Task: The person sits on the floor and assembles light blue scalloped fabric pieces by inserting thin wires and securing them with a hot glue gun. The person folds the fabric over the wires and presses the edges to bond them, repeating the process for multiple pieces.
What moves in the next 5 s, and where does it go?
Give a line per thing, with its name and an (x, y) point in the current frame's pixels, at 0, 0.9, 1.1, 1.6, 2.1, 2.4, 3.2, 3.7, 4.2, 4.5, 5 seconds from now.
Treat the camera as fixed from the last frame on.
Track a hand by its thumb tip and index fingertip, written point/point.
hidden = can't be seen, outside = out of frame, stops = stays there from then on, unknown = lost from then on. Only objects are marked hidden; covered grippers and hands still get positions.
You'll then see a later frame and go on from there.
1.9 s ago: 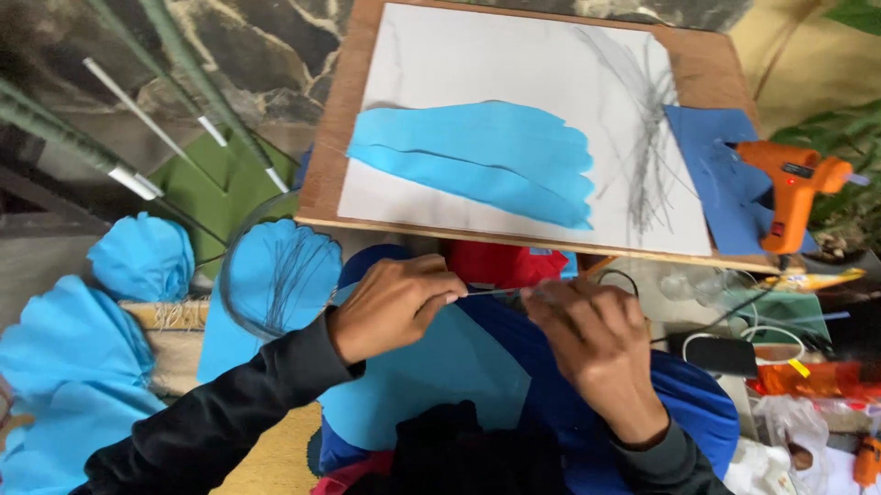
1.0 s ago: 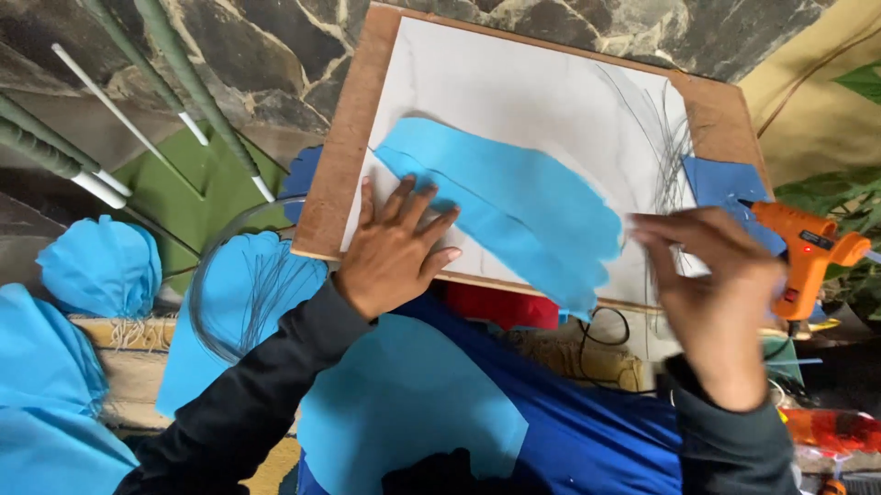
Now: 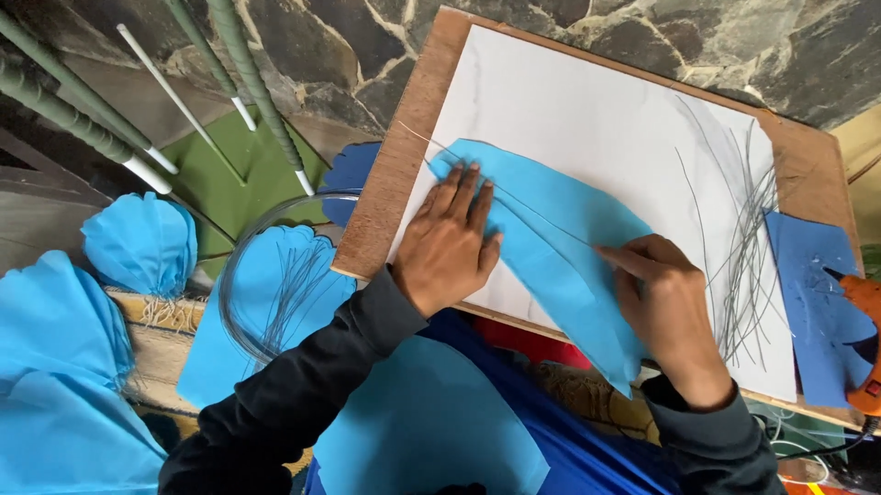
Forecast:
left hand: (498, 231)/(488, 182) (497, 230)/(489, 177) (496, 228)/(489, 177) (492, 236)/(488, 184) (488, 236)/(487, 185) (482, 235)/(479, 184) (487, 238)/(477, 181) (486, 236)/(476, 181) stops
right hand: (622, 266)/(597, 254) (632, 255)/(619, 239) (632, 253)/(619, 238) (634, 249)/(624, 240) (650, 249)/(630, 237) (670, 250)/(638, 235) (662, 288)/(634, 253) (665, 281)/(634, 248) (664, 276)/(635, 252) (664, 276)/(634, 252) (659, 283)/(626, 257)

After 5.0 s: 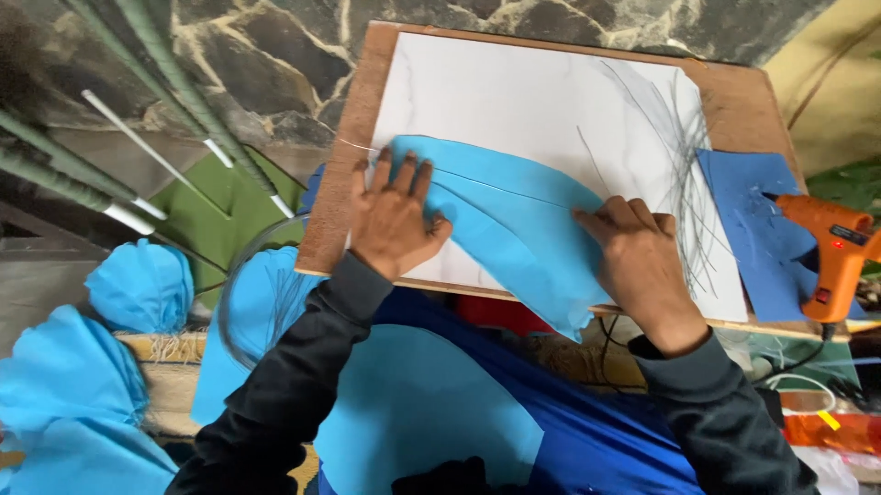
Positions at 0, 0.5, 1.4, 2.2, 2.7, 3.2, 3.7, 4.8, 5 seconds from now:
light blue scalloped fabric piece: (507, 220) (506, 220) (490, 227) stops
orange hot glue gun: (792, 230) (792, 230) (792, 230) (843, 230) (510, 120) (423, 121) (417, 134) (386, 144) (386, 145)
left hand: (438, 218)/(428, 166) (434, 217)/(448, 172) (431, 223)/(443, 179) (426, 217)/(435, 172) (422, 218)/(400, 165) (428, 217)/(404, 165) (429, 214)/(411, 160) (442, 223)/(425, 163) (442, 222)/(426, 163)
right hand: (609, 241)/(577, 220) (616, 249)/(578, 221) (786, 303)/(802, 280) (811, 259)/(814, 250) (546, 156)/(544, 150) (462, 150)/(471, 156) (449, 163)/(458, 161) (436, 173)/(448, 174) (434, 174)/(447, 174)

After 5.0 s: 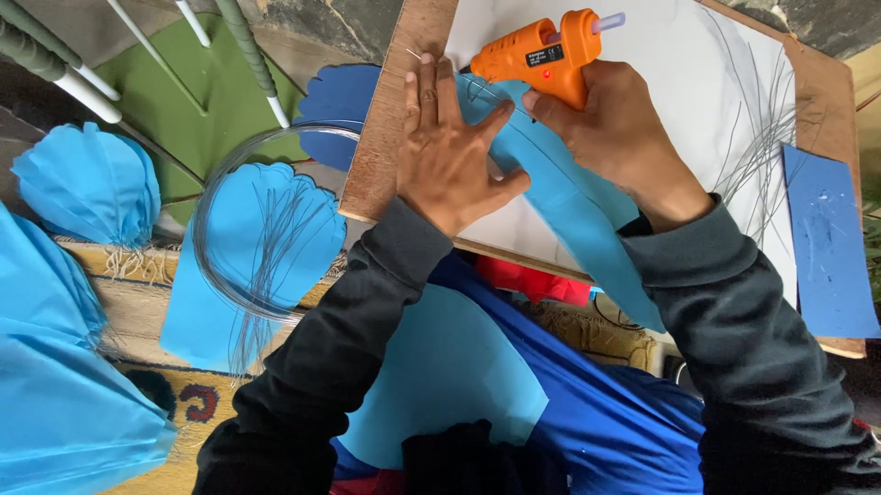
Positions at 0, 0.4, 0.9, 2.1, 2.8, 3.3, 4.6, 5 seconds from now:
orange hot glue gun: (544, 60) (543, 60) (546, 58) (555, 54) (556, 54) (562, 52) (565, 60) (569, 60)
left hand: (516, 168)/(508, 91) (515, 167)/(508, 91) (519, 166)/(510, 91) (519, 166)/(512, 94) (515, 164)/(509, 90) (514, 161)/(512, 91) (510, 153)/(445, 71) (508, 153)/(445, 72)
right hand: (537, 108)/(549, 110) (537, 106)/(553, 112) (541, 105)/(559, 114) (552, 100)/(579, 106) (558, 104)/(579, 103) (566, 102)/(585, 100) (563, 104)/(593, 112) (566, 105)/(599, 116)

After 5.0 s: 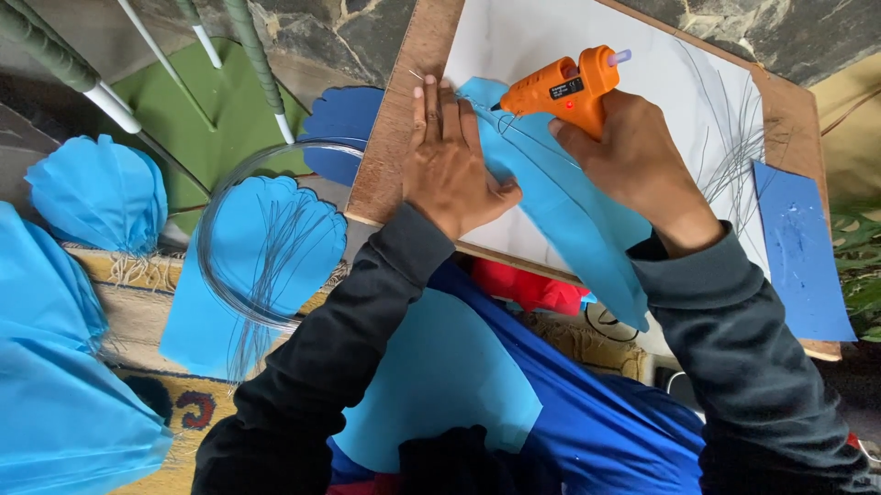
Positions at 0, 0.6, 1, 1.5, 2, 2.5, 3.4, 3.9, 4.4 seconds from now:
orange hot glue gun: (566, 94) (582, 105) (591, 110) (601, 115) (605, 119) (606, 118) (620, 126) (623, 131) (629, 136)
right hand: (562, 133)/(592, 144) (578, 146)/(602, 146) (588, 151)/(611, 155) (598, 155)/(625, 164) (601, 159)/(625, 162) (603, 160)/(627, 167) (616, 167)/(644, 179) (621, 170)/(651, 184) (625, 174)/(654, 188)

